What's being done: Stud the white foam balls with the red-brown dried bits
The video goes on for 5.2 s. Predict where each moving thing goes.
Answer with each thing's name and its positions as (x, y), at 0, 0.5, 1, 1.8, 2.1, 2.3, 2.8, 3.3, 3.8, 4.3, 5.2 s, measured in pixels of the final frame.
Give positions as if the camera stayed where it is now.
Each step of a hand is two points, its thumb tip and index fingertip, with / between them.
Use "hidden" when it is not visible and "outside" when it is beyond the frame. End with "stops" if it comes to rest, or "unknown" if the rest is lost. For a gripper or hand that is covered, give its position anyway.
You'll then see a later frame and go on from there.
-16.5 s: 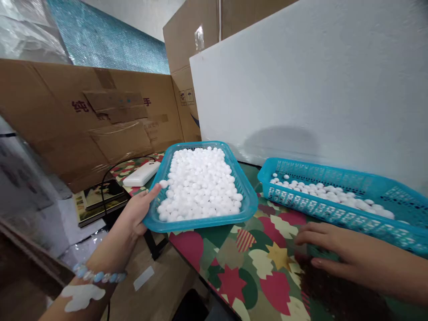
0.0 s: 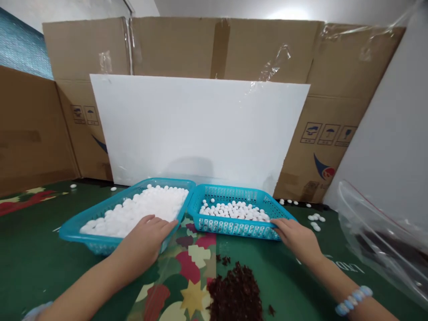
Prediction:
large teal basket full of white foam balls: (130, 216) (137, 214) (150, 210) stops
white foam ball: hidden hidden hidden hidden hidden hidden hidden hidden (160, 192) (219, 210) (236, 233)
red-brown dried bit: hidden hidden hidden hidden hidden hidden hidden (246, 264) (252, 238) (240, 231) (246, 234)
left hand: (155, 234)/(178, 225) (163, 232)/(182, 224) (189, 234)/(186, 214) (209, 291)/(220, 286) (205, 272)/(220, 268) (188, 212)/(186, 209) (167, 218)/(162, 218) (170, 217)/(165, 219) (166, 196)/(167, 197) (220, 216)/(218, 203) (239, 240)/(235, 227)
right hand: (275, 222)/(270, 222) (271, 219)/(266, 219) (264, 228)/(261, 214) (242, 285)/(233, 290) (241, 284)/(232, 287) (247, 275)/(234, 283) (239, 267)/(226, 272) (250, 258)/(236, 275) (251, 234)/(248, 239) (241, 232)/(238, 227) (256, 236)/(243, 235)

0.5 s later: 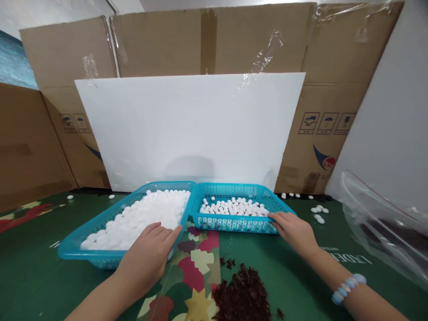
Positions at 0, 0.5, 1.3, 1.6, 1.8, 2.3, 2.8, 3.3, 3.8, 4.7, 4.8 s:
large teal basket full of white foam balls: (134, 223) (147, 217) stops
white foam ball: hidden hidden hidden hidden hidden hidden hidden (157, 197) (218, 214) (236, 240) (237, 240)
red-brown dried bit: hidden hidden hidden hidden hidden hidden (250, 267) (255, 240) (241, 236) (246, 242) (246, 243)
left hand: (162, 240)/(182, 228) (190, 239)/(186, 218) (214, 297)/(225, 291) (208, 279)/(224, 273) (187, 216)/(185, 213) (167, 224)/(162, 223) (170, 221)/(165, 225) (163, 201)/(165, 202) (219, 221)/(216, 207) (240, 248)/(235, 234) (240, 246)/(233, 234)
right hand: (273, 216)/(269, 216) (268, 225)/(264, 211) (247, 288)/(239, 294) (247, 288)/(238, 291) (253, 277)/(240, 286) (243, 271)/(230, 276) (254, 260)/(241, 280) (254, 236)/(250, 242) (242, 236)/(238, 232) (258, 243)/(243, 246) (257, 243)/(243, 246)

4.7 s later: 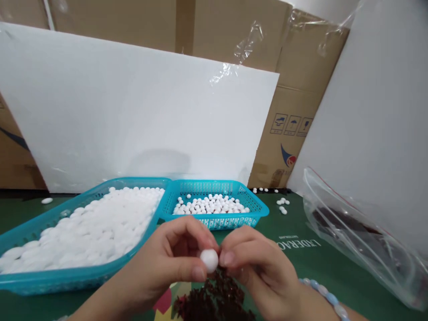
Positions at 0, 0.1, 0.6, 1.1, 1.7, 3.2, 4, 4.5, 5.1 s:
white foam ball: (209, 260) (210, 260) (219, 261) (242, 184) hidden hidden hidden hidden hidden
white foam ball: hidden hidden hidden hidden hidden (183, 216) (217, 258) (220, 256) (220, 256)
red-brown dried bit: (221, 267) (221, 266) (227, 260) hidden hidden hidden hidden hidden hidden
red-brown dried bit: hidden hidden hidden hidden hidden hidden (231, 255) (240, 260) (234, 263)
left hand: (213, 272)/(207, 251) (213, 268)/(205, 252) (225, 265)/(215, 270) (159, 195)/(155, 190) (118, 220)/(115, 229) (184, 222)/(186, 208) (221, 272)/(219, 250) (226, 269)/(228, 246) (227, 272)/(230, 252)
right hand: (236, 263)/(217, 276) (235, 261)/(217, 275) (234, 246)/(237, 256) (243, 196)/(230, 183) (225, 298)/(204, 283) (222, 278)/(225, 281) (235, 262)/(230, 258) (240, 272)/(255, 269) (239, 265)/(238, 265)

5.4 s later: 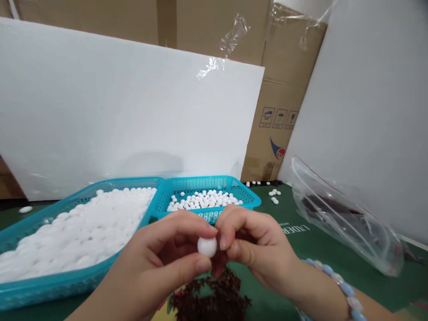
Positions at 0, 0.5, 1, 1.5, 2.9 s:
white foam ball: (207, 246) (207, 247) (207, 248) (208, 249) (212, 256)
left hand: (213, 259)/(221, 243) (208, 262)/(216, 248) (213, 258)/(224, 245) (214, 263)/(225, 250) (210, 263)/(217, 281)
right hand: (227, 251)/(229, 251) (230, 258)/(229, 258) (227, 258)/(225, 257) (229, 256)/(228, 254) (217, 263)/(229, 255)

